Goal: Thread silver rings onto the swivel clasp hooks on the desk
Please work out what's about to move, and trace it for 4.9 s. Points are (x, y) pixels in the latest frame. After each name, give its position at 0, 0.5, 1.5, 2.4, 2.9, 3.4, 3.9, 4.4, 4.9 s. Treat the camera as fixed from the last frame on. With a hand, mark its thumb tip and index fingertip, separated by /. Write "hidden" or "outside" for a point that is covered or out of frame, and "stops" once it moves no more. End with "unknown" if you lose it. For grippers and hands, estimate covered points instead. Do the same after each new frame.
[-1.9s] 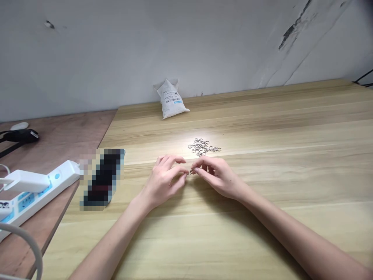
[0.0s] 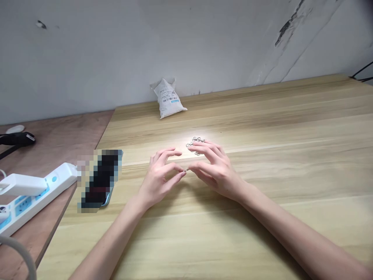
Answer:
right hand: (194, 167)/(191, 170) (191, 171)/(188, 174) (194, 170)/(190, 172) (196, 165)/(192, 166) (196, 165)/(194, 168) (196, 165)/(193, 167) (195, 166)/(193, 168) (191, 175)/(191, 175) (190, 175)/(186, 178)

